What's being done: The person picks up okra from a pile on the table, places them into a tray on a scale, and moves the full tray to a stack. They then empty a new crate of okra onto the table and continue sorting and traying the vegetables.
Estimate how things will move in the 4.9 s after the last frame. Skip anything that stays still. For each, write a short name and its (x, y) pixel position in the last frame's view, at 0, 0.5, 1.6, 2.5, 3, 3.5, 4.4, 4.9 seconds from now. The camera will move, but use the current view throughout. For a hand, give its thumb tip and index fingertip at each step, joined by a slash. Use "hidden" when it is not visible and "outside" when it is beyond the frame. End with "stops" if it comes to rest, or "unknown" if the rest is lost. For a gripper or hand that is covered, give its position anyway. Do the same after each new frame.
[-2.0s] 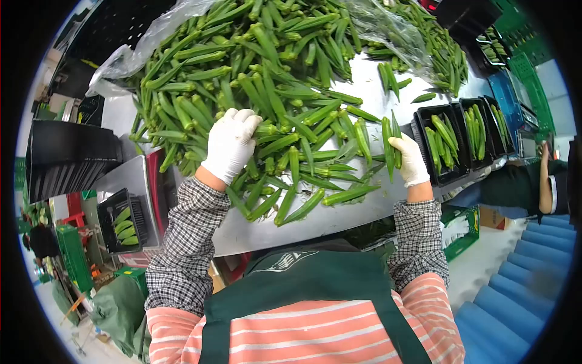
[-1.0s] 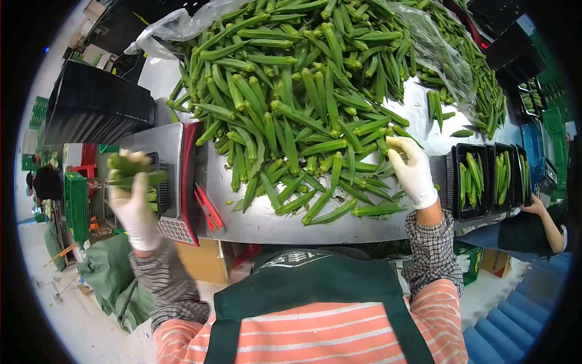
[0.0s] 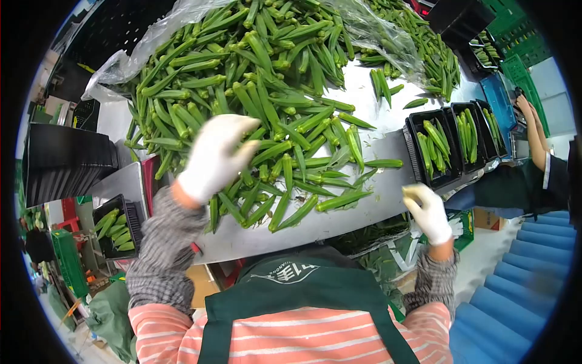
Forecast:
bunch of okra: hidden hidden hidden (335, 98) (419, 110) (401, 251) hidden hidden
left hand: (250, 143)/(254, 122) (310, 108)/(306, 101) (304, 110)/(308, 100) (323, 110)/(325, 94) (402, 121)/(409, 99) (410, 233)/(413, 201) (312, 155)/(308, 134) (302, 180)/(301, 156)
right hand: (406, 202)/(407, 191) (337, 124)/(343, 121) (337, 132)/(346, 122) (341, 110)/(349, 99) (421, 119)/(430, 95) (425, 253)/(438, 241) (334, 119)/(331, 115) (330, 115)/(327, 112)

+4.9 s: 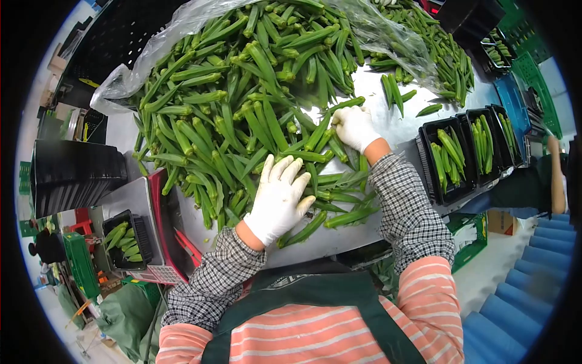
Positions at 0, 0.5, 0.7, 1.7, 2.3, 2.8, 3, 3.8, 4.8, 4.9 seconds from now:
okra pod: hidden hidden hidden (215, 239) (212, 237) (199, 251) (179, 268) (118, 233) hidden hidden
left hand: (308, 199)/(307, 175) (267, 231)/(265, 216) (237, 230)/(232, 217) (214, 260)/(209, 254) (216, 249)/(211, 242) (204, 258)/(202, 249) (183, 273)/(179, 261) (118, 244)/(114, 229) (77, 261)/(84, 242) (75, 262)/(80, 244)
right hand: (339, 126)/(336, 123) (426, 249)/(431, 236) (406, 220)/(404, 216) (305, 243)/(289, 235) (361, 260)/(359, 249) (243, 227)/(241, 208) (254, 227)/(248, 216) (178, 174)/(166, 158) (106, 215)/(110, 202) (117, 214)/(120, 203)

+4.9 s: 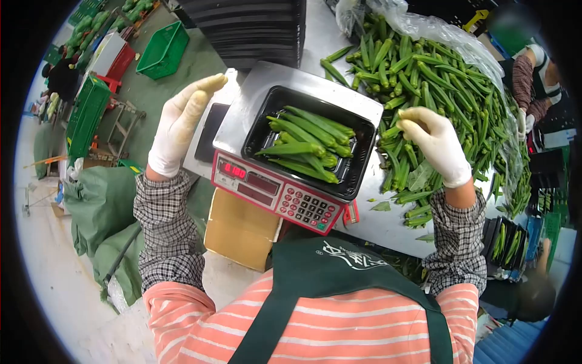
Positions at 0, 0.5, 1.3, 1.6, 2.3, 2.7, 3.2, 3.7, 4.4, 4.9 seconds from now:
black plastic tray: (308, 143) (308, 143) (308, 145) (383, 157) (506, 245) stops
black plastic tray: hidden hidden hidden hidden (331, 144) (345, 153) stops
bunch of okra: hidden hidden hidden hidden hidden hidden (468, 184) (446, 217) (467, 212) (452, 232)
bunch of okra: hidden hidden hidden hidden hidden hidden (476, 227) (451, 224) (482, 242) (473, 227)
left hand: (199, 91)/(221, 78) (201, 102)/(206, 86) outside outside (306, 197)/(327, 172) (469, 204)/(473, 201) (468, 191)/(474, 184) (452, 213)/(453, 209) (469, 213)/(472, 208) (459, 223)/(461, 220)
right hand: (405, 125)/(402, 116) (395, 137)/(393, 128) (353, 175)/(353, 174) (427, 195)/(421, 204) (499, 265)/(494, 267) (473, 227)/(471, 221) (479, 237)/(482, 230) (461, 232)/(464, 225) (480, 249)/(483, 245) (479, 235)/(482, 227)

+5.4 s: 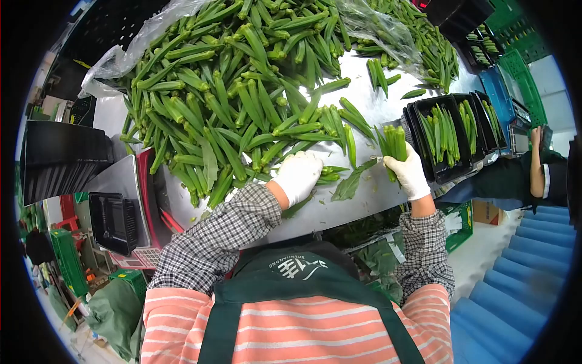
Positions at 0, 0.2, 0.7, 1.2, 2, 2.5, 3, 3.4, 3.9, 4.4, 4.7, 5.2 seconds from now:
bunch of okra: (327, 175) (304, 138) (212, 93) (217, 131) (98, 236) (107, 228) stops
bunch of okra: (393, 148) (366, 133) (360, 134) (372, 134) (83, 203) (108, 208) stops
few okra pods: hidden hidden hidden hidden hidden hidden hidden (282, 80) (332, 65) (380, 191) (391, 227) hidden
left hand: (308, 177)/(312, 166) (291, 157)/(292, 136) (218, 96)/(224, 87) (201, 145)/(229, 113) (84, 238)/(87, 223) (84, 252)/(77, 241) (121, 228)/(115, 210) (143, 217)/(139, 199) (155, 206)/(154, 190) (219, 166)/(217, 153) (244, 138)/(240, 135) (175, 201)/(178, 199)
right hand: (386, 158)/(389, 146) (363, 146)/(369, 130) (358, 148)/(369, 124) (363, 144)/(367, 128) (85, 235)/(80, 227) (220, 143)/(217, 136) (283, 105)/(290, 96) (273, 94)/(280, 90) (324, 76)/(325, 70) (379, 206)/(384, 195) (400, 233)/(408, 220) (261, 158)/(254, 150)

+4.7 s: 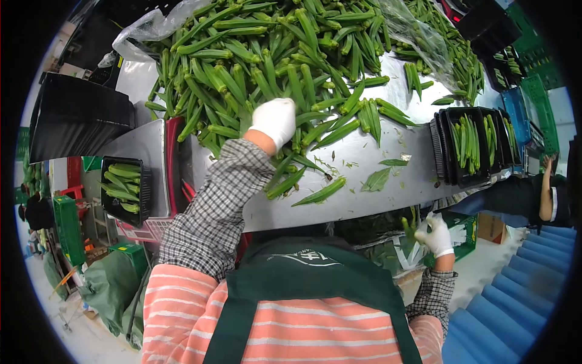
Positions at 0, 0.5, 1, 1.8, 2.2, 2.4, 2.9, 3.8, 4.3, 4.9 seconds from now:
okra pod: hidden (191, 165) (215, 184) (140, 198) (104, 205) (111, 200) (69, 217) (98, 173) (87, 190) (35, 136)
left hand: (288, 116)/(283, 113) (209, 170)/(211, 168) (220, 190)/(218, 184) (245, 188)/(235, 176) (118, 222)/(100, 207) (111, 214)/(102, 197) (72, 217)/(69, 210) (102, 180)/(103, 176) (91, 193)/(85, 184) (37, 140)/(36, 126)
right hand: (419, 231)/(427, 220) (306, 137)/(300, 128) (251, 104)/(257, 104) (312, 203)/(299, 191) (299, 189)/(296, 179) (279, 178)/(277, 166) (210, 137)/(210, 127) (166, 177)/(164, 165) (160, 181)/(161, 170) (144, 194)/(154, 201)

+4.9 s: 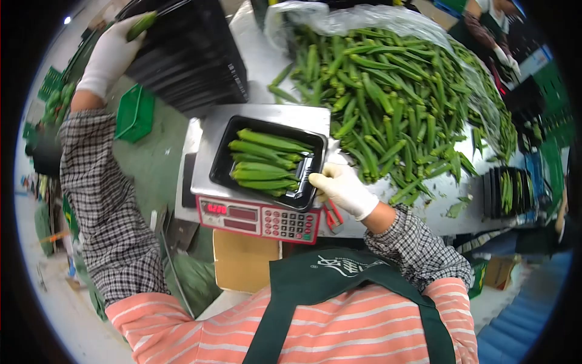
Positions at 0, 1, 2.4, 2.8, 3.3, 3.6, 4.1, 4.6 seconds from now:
black plastic tray: (268, 162) (445, 158) (506, 191) stops
okra pod: (142, 25) (272, 204) (381, 161) (402, 147) (343, 149) hidden hidden hidden
bunch of okra: hidden hidden hidden hidden (355, 161) (357, 149) (361, 157) (376, 150)
bunch of okra: hidden hidden hidden hidden (432, 164) (415, 146) (409, 143) (412, 134)
left hand: (143, 32)/(151, 14) (268, 203)/(275, 188) (389, 163)/(385, 156) (399, 154)/(395, 141) (352, 150)/(355, 148) (373, 153)/(353, 147) (375, 160)/(365, 150) (388, 148)/(379, 140)
right hand: (311, 176)/(315, 187) (472, 187)/(463, 185) (484, 175)/(484, 168) (434, 165)/(427, 152) (436, 168)/(435, 159) (413, 155)/(418, 141) (409, 157)/(415, 132) (409, 142)/(413, 124)

